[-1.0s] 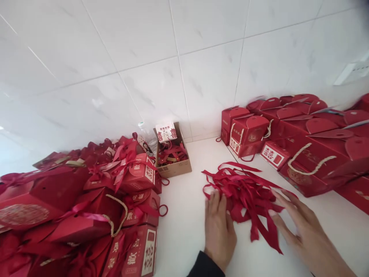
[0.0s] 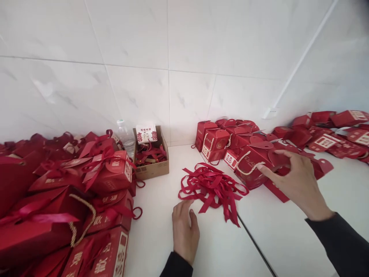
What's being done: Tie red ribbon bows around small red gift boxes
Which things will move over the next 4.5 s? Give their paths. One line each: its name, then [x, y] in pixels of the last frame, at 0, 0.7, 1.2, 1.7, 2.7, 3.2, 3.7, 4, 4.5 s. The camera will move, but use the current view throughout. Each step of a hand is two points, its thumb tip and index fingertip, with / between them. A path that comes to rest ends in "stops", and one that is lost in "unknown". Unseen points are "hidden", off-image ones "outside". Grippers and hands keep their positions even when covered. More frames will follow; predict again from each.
small red gift box with gold rope handles: [262, 159] [187, 240] [189, 243] [188, 238] [187, 247] [187, 247] [187, 247] [187, 247] [188, 250]
red satin ribbon: hidden [203, 191] [217, 177] [171, 141] [215, 185] [231, 226] [226, 265] [218, 267] [218, 246]
left hand: [187, 210]/[194, 201] [170, 237]/[167, 219] [171, 237]/[170, 221] [173, 238]/[173, 221] [166, 259]/[160, 236] outside/[179, 253] outside [193, 274]/[201, 265] [182, 253]/[187, 231]
right hand: [258, 162]/[270, 152] [199, 188]/[202, 186] [222, 172]/[222, 173] [172, 137]/[174, 139] [207, 166]/[203, 162] [239, 221]/[240, 224] outside/[222, 248] [214, 267]/outside [206, 242]/[221, 264]

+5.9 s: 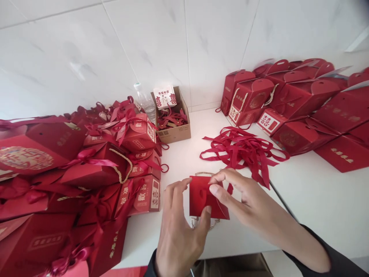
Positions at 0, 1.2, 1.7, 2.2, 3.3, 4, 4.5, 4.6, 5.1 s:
small red gift box with gold rope handles: [209, 199] [220, 200] [232, 206] [232, 205] [239, 204] [237, 211] stops
red satin ribbon: [222, 194] [204, 198] [210, 202] [215, 207] [233, 197] [230, 205] stops
left hand: [201, 201]/[193, 181] [175, 196]/[178, 204] unknown
right hand: [209, 185]/[209, 189] [223, 201]/[216, 177] [238, 205]/[233, 180] [247, 190]/[241, 171] [250, 192]/[234, 179] [247, 192]/[251, 204] [246, 203]/[247, 211] [248, 199]/[251, 212] [247, 203]/[250, 215]

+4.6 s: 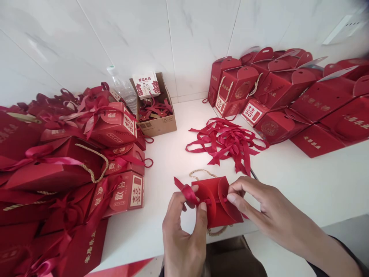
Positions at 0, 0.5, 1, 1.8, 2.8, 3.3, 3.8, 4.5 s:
small red gift box with gold rope handles: [217, 202] [216, 201] [217, 202] [217, 203] [217, 203] [221, 204] [218, 212] [218, 208]
red satin ribbon: [212, 202] [213, 201] [217, 199] [216, 200] [216, 200] [221, 197] [212, 213] [214, 195]
left hand: [202, 199]/[199, 191] [202, 195]/[203, 198] [201, 196]/[207, 194] [198, 195]/[193, 197] [199, 199]/[196, 198] [210, 191]/[221, 189] [231, 195]/[239, 206] [221, 197]/[226, 198]
right hand: [228, 191]/[232, 203] [228, 195]/[231, 205] [229, 190]/[246, 207] [227, 191]/[235, 202] [230, 191]/[236, 202] [236, 196]/[229, 189] [217, 200]/[202, 178] [225, 194]/[215, 185]

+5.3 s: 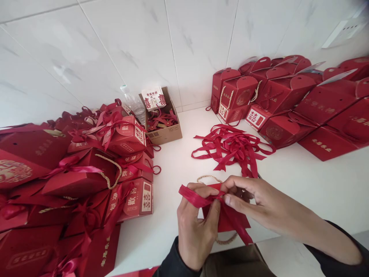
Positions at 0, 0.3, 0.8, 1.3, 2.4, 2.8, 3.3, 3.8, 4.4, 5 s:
small red gift box with gold rope handles: [225, 209] [225, 208] [225, 208] [224, 207] [224, 206] [224, 205] [224, 204] [222, 203] [212, 206] [214, 206]
red satin ribbon: [219, 198] [223, 196] [223, 204] [221, 206] [222, 202] [223, 201] [221, 200] [220, 200] [211, 200] [211, 197]
left hand: [215, 196]/[219, 195] [217, 200]/[224, 193] [201, 213]/[206, 215] [196, 213]/[200, 205] [197, 197]/[209, 204] [201, 199]/[206, 191] [204, 185]/[211, 180] [193, 191]/[189, 180] [191, 188]/[195, 192] [197, 190]/[204, 185]
right hand: [221, 194]/[221, 200] [232, 184]/[234, 193] [254, 189]/[258, 195] [244, 198]/[241, 192] [246, 192]/[250, 201] [243, 199]/[242, 194] [241, 196]/[236, 192] [239, 195]/[238, 197] [236, 195]/[230, 188] [227, 195]/[217, 186]

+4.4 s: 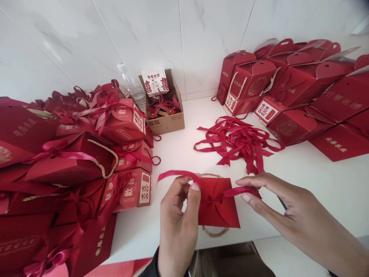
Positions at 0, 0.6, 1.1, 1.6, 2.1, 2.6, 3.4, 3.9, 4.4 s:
small red gift box with gold rope handles: [217, 203] [219, 204] [217, 204] [206, 203] [208, 206] [208, 207] [211, 207] stops
red satin ribbon: [216, 197] [216, 193] [216, 196] [206, 198] [207, 199] [207, 199] [212, 200] stops
left hand: [195, 182]/[198, 187] [200, 185]/[209, 180] [205, 195]/[202, 199] [178, 185]/[177, 180] [184, 189]/[192, 173] [205, 203]/[212, 197] [201, 187]/[205, 191] [201, 185]/[204, 186] [188, 181]/[185, 187]
right hand: [243, 193]/[236, 184] [235, 193]/[223, 182] [232, 185]/[224, 184] [241, 196]/[236, 197] [237, 197]/[226, 183] [217, 192]/[211, 197] [231, 195]/[228, 202] [227, 198]/[223, 204] [230, 198]/[227, 204]

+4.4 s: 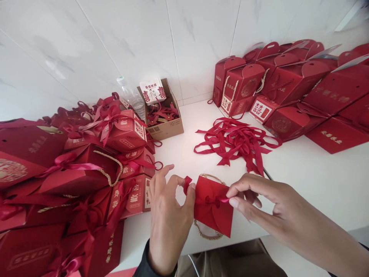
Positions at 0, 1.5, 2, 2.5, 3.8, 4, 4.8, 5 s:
small red gift box with gold rope handles: [214, 205] [223, 210] [216, 207] [220, 212] [223, 208] [223, 209] [224, 208] [225, 207]
left hand: [190, 183]/[187, 189] [215, 203]/[220, 200] [189, 205]/[196, 194] [210, 188]/[213, 197] [221, 194]/[217, 196] [226, 201]/[216, 201] [205, 204]/[211, 193] [204, 204]/[211, 206]
right hand: [229, 196]/[229, 202] [224, 197]/[218, 198] [238, 197]/[232, 199] [230, 205]/[224, 211] [226, 204]/[224, 213] [226, 199]/[216, 195] [219, 196]/[216, 202] [223, 194]/[220, 200]

